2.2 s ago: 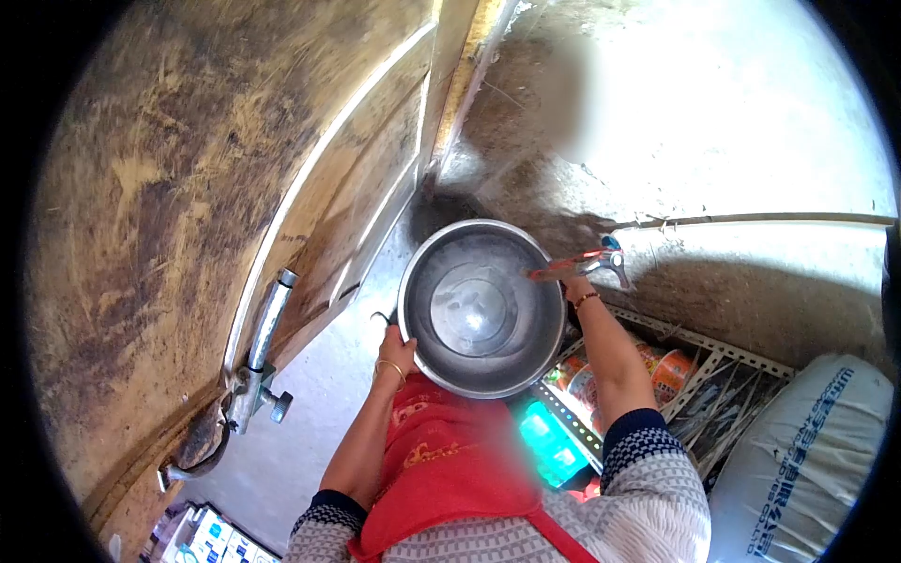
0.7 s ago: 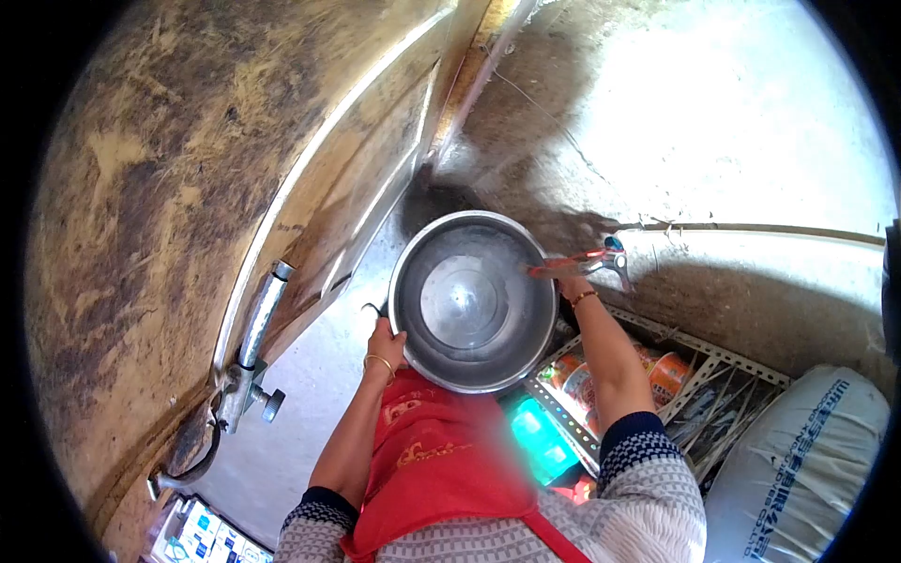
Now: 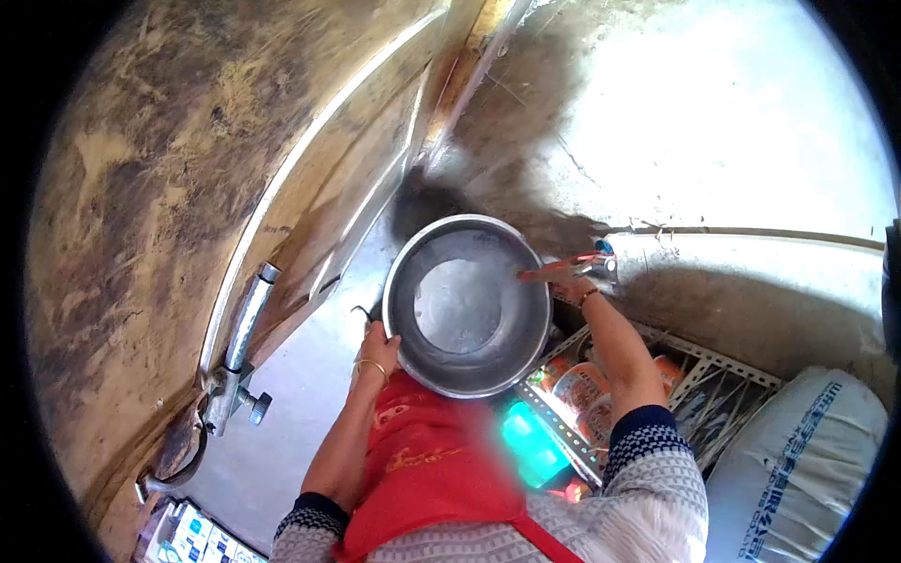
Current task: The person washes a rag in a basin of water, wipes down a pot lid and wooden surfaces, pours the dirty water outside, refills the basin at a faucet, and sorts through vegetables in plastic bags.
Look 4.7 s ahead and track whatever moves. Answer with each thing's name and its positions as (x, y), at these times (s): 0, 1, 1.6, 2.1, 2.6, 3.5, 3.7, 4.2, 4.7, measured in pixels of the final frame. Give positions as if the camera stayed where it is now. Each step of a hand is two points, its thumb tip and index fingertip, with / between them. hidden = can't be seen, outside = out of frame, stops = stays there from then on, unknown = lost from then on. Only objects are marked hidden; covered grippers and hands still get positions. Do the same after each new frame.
steel basin: (467, 305) (474, 288) (465, 284) (463, 287) (459, 282) (458, 267) (452, 278) (408, 342) (267, 506)
left hand: (397, 338)/(387, 333) (405, 326)/(396, 324) (402, 324)/(390, 322) (399, 324)/(388, 322) (398, 320)/(386, 318) (385, 312)/(381, 309) (382, 315)/(372, 313) (338, 358)/(332, 357) (256, 477)/(253, 473)
right hand: (533, 285)/(532, 278) (529, 277)/(536, 264) (524, 276)/(526, 262) (535, 273)/(526, 264) (521, 275)/(527, 266) (516, 249)/(526, 247) (518, 265)/(527, 258) (490, 296)/(490, 296) (342, 454)/(344, 453)

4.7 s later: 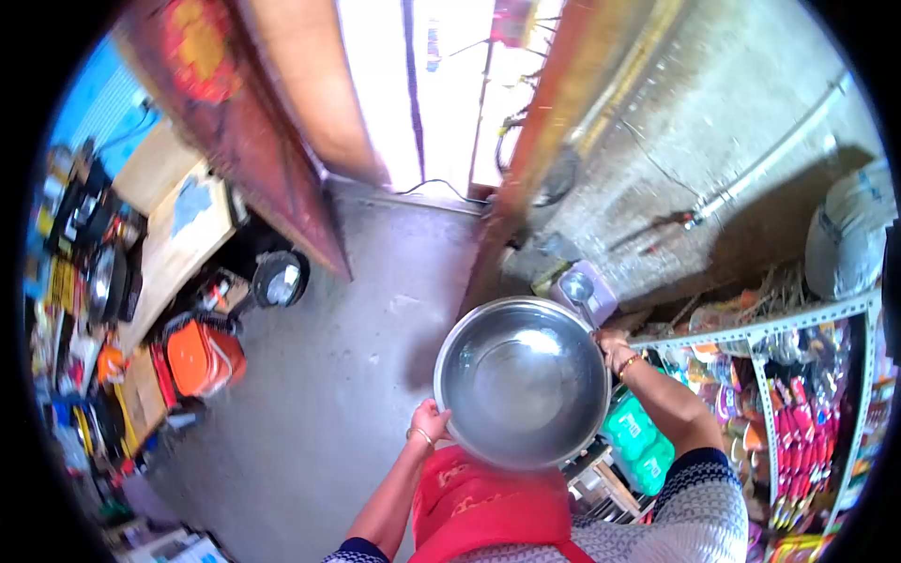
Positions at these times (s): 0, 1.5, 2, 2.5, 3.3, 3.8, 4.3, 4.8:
steel basin: (521, 383) (190, 417) (173, 390) (176, 379) stops
grey rag: (190, 204) (190, 204) (190, 204) (190, 204) (170, 232) (144, 273) (147, 281) (145, 332)
wooden cutting board: (155, 166) (155, 166) (155, 166) (155, 166) (155, 166) (155, 166) (148, 209) (167, 261)
left hand: (448, 412)/(444, 409) (188, 464)/(190, 466) (165, 422)/(166, 425) (167, 405)/(167, 406) (152, 371)/(154, 371) (142, 265)/(138, 263) (145, 273)/(143, 270) (138, 335)/(136, 331)
right hand: (590, 335)/(587, 341) (179, 374)/(181, 374) (172, 358)/(175, 354) (176, 346)/(178, 342) (152, 239)/(154, 227) (124, 229)/(120, 224) (123, 212)/(121, 209) (145, 279)/(139, 277)

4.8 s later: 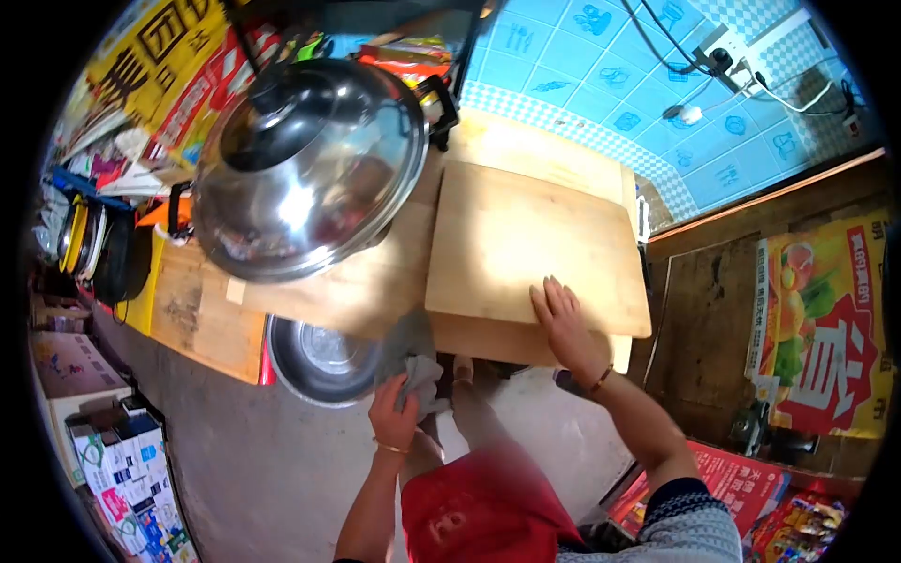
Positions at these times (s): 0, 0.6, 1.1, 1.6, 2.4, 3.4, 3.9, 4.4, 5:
grey rag: (411, 369) (359, 363) (344, 345) (293, 350) (431, 246) (625, 183) (470, 148) (359, 441) hidden
wooden cutting board: (535, 251) (523, 289) (523, 289) (523, 289) (523, 289) (534, 289) (563, 289) (563, 289) hidden
left hand: (411, 394)/(407, 376) (329, 415)/(315, 391) (353, 450)/(361, 445) (333, 467)/(340, 464) (381, 395)/(378, 385) (476, 259)/(455, 234) (485, 274)/(469, 249) outside outside
right hand: (553, 316)/(540, 287) (373, 398)/(377, 354) (317, 348)/(312, 318) (279, 348)/(263, 327) (446, 225)/(438, 207) (640, 203)/(640, 187) (437, 154)/(431, 154) (367, 498)/(361, 475) unknown

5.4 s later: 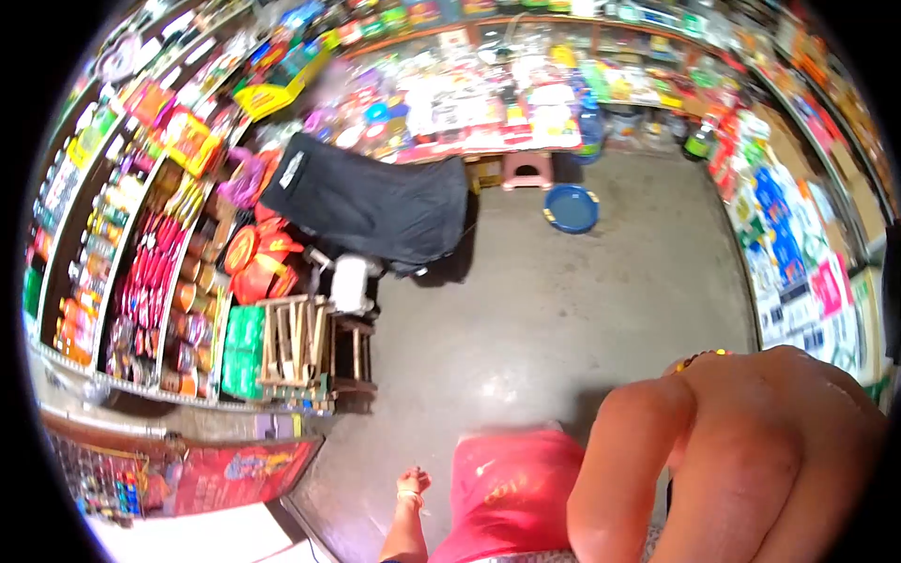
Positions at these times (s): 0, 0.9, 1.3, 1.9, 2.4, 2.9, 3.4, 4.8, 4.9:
black folding chair: (373, 204) (373, 204) (343, 192) (337, 177) (372, 155) (357, 119) hidden hidden hidden
clear bag of long green beans: hidden (290, 133) (290, 133) (290, 133) (290, 133) (290, 133) (290, 133) (280, 150) (282, 153)
left hand: (416, 467)/(419, 467) (262, 209)/(253, 212) (259, 177)/(251, 178) (270, 175)/(270, 178) (319, 156)/(326, 160) (278, 149)/(279, 151) (273, 115)/(269, 122) (284, 137)/(284, 140) (283, 140)/(284, 143)
right hand: outside (322, 156)/(324, 156) (282, 132)/(286, 128) (289, 130)/(296, 128) (347, 111)/(354, 108) (352, 104)/(357, 103) (305, 107)/(305, 106) (284, 127)/(285, 127) (285, 133)/(286, 131)

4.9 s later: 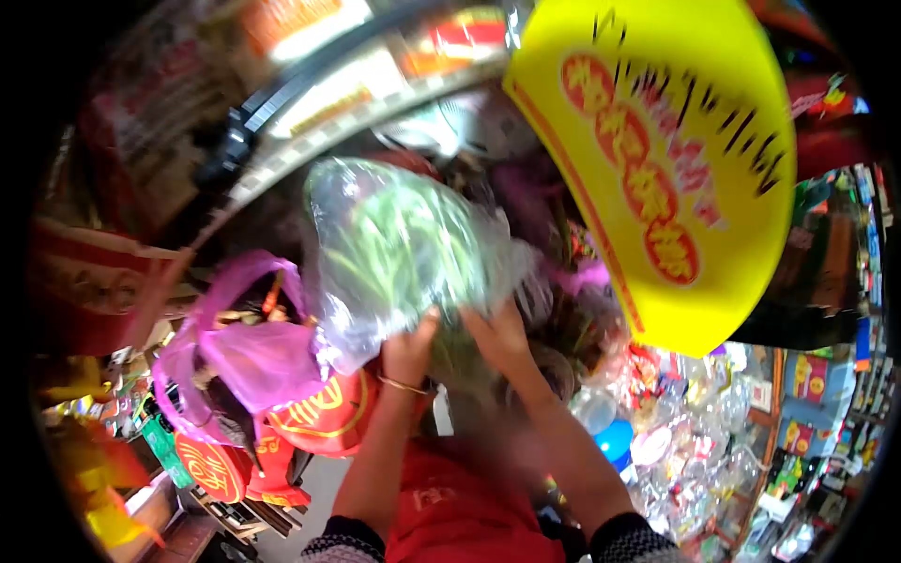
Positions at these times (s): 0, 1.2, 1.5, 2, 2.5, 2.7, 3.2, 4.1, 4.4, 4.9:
dark purple eggplant: hidden (586, 257) (499, 294) (490, 313) (484, 310) (490, 303) (497, 294) (518, 239) (507, 225) (482, 303)
long pale purple eggplant: hidden (528, 229) (537, 224) (550, 216) (562, 208) (556, 197) (578, 215) (537, 211) (521, 198) (519, 257)
purple plastic bag with chili peppers: (532, 211) (532, 211) (532, 211) (532, 211) (532, 211) (532, 211) (532, 211) (532, 211) (564, 217) (553, 226)
left hand: (433, 317)/(427, 324) (523, 305)/(518, 284) (504, 293)/(515, 285) (479, 322)/(504, 306) (475, 319)/(497, 302) (480, 306)/(503, 295) (487, 289)/(509, 282) (489, 220)/(517, 208) (475, 210)/(495, 190) (437, 303)/(480, 278)
right hand: (466, 311)/(480, 279) (599, 295)/(606, 273) (555, 305)/(549, 287) (545, 222)/(554, 213) (569, 230)/(586, 206) (567, 221)/(576, 193) (588, 246)/(586, 245) (573, 300)/(580, 262) (589, 298)/(585, 276) (557, 218)/(559, 211)

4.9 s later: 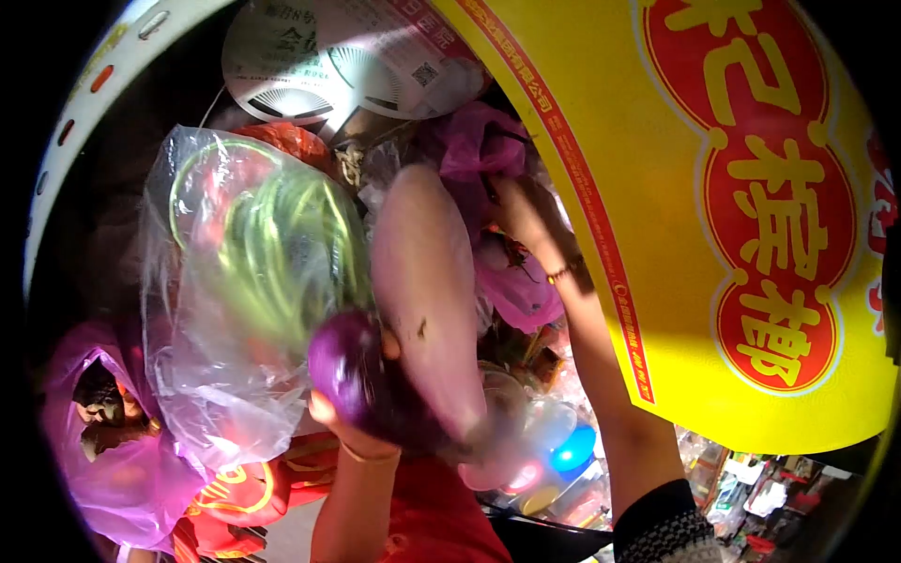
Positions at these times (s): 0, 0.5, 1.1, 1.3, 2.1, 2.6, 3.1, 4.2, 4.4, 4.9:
dark purple eggplant: (369, 383) (314, 477) (303, 543) (312, 540) (328, 484) hidden hidden hidden hidden (301, 462)
long pale purple eggplant: (427, 296) (369, 402) (321, 546) (299, 513) (392, 423) hidden hidden hidden hidden (392, 418)
mottled purple eggplant: hidden (477, 230) (468, 427) (373, 511) (377, 519) hidden hidden hidden hidden (360, 485)
small pale purple eggplant: hidden hidden hidden hidden hidden hidden hidden (531, 327) (531, 349) (544, 384)
left hand: (294, 393)/(361, 337) (263, 499)/(316, 436) (251, 558)/(308, 492) (271, 557)/(338, 484) (348, 522)/(389, 450) unknown
right hand: (492, 202)/(494, 190) (508, 222)/(513, 239) (515, 529)/(507, 510) outside outside/(425, 550) (515, 251)/(516, 235) (497, 252)/(496, 225) (572, 380)/(570, 336) (579, 404)/(578, 355) (586, 424)/(570, 380)

